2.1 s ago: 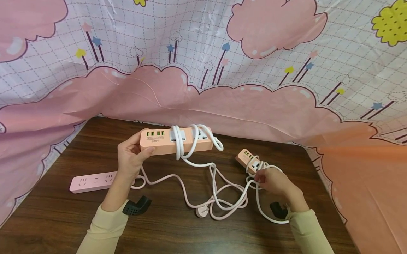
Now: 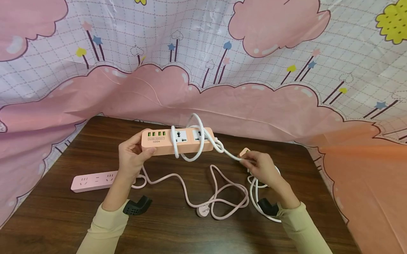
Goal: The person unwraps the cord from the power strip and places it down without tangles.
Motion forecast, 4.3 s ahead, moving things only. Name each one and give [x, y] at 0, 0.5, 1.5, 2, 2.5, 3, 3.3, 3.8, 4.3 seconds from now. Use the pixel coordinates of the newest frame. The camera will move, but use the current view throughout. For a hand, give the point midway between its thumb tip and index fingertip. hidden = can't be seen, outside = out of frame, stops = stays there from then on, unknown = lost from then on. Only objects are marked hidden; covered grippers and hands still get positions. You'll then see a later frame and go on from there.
peach power strip with white cord: [177, 140] [172, 139] [164, 133] [171, 138] [174, 140] [174, 141] [173, 140] [171, 137] [164, 142]
left hand: [159, 138] [153, 137] [145, 132] [151, 134] [154, 135] [154, 137] [153, 137] [151, 135] [145, 138]
right hand: [243, 160] [286, 145] [277, 200] [256, 189] [215, 158] [213, 164] [222, 159] [229, 173] [285, 128]

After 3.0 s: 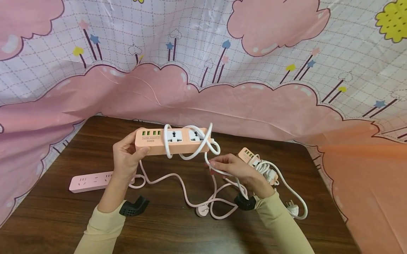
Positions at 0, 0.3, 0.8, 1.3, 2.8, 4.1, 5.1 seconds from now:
peach power strip with white cord: [173, 140] [172, 140] [169, 137] [162, 142] [93, 144] [95, 156] [97, 156]
left hand: [153, 137] [152, 137] [150, 135] [143, 138] [82, 144] [81, 163] [91, 156]
right hand: [212, 164] [221, 158] [228, 172] [284, 127] [323, 163] [274, 220] [276, 200]

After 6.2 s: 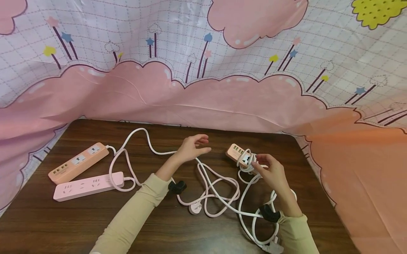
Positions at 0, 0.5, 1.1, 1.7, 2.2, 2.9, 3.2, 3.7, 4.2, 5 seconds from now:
peach power strip with white cord: [245, 159] [246, 158] [244, 161] [242, 162] [226, 155] [204, 138] [199, 142] [195, 146] [197, 148] [201, 150]
left hand: [212, 143] [233, 148] [234, 156] [236, 161] [219, 153] [195, 141] [190, 144] [186, 148] [187, 151] [190, 152]
right hand: [256, 159] [252, 157] [250, 157] [255, 156] [252, 152] [241, 140] [226, 137] [218, 140] [218, 145] [221, 147]

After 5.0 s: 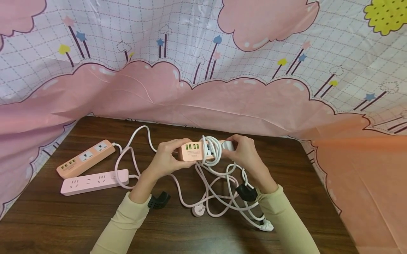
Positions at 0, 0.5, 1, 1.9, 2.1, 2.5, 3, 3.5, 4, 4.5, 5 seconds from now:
peach power strip with white cord: [207, 150] [204, 147] [206, 147] [196, 146] [195, 143] [186, 131] [187, 130] [188, 131] [191, 134] stops
left hand: [196, 153] [196, 149] [196, 149] [183, 147] [183, 145] [174, 136] [172, 134] [172, 135] [174, 137] stops
right hand: [227, 149] [226, 143] [227, 141] [265, 120] [271, 126] [252, 159] [261, 174] [262, 178] [228, 144] [231, 135] [242, 151]

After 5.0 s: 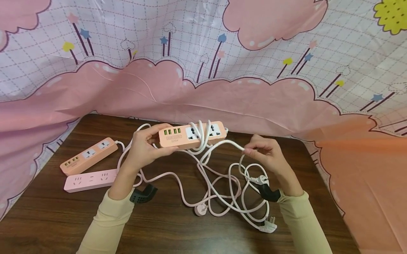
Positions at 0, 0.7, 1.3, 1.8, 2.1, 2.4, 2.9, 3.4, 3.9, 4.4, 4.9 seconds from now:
peach power strip with white cord: [193, 135] [190, 138] [179, 129] [182, 130] [184, 130] [185, 131] [187, 132] [189, 136] [182, 132] [155, 128] [125, 133]
left hand: [177, 137] [173, 139] [164, 132] [166, 133] [167, 133] [168, 134] [169, 134] [169, 137] [164, 135] [141, 132] [116, 137]
right hand: [245, 151] [279, 127] [295, 163] [287, 196] [282, 201] [269, 180] [217, 160] [238, 137] [249, 149] [307, 134] [295, 164]

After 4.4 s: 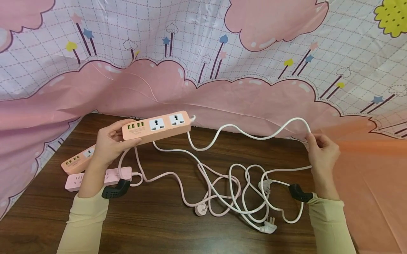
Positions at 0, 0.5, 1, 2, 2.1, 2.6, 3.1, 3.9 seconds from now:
peach power strip with white cord: [156, 128] [127, 133] [103, 146] [62, 158] [63, 157] [77, 139] [91, 143] [104, 135]
left hand: [142, 131] [117, 136] [90, 148] [48, 165] [48, 165] [65, 148] [83, 149] [99, 130]
right hand: [307, 135] [295, 165] [279, 169] [275, 164] [273, 164] [257, 169] [244, 179] [237, 150]

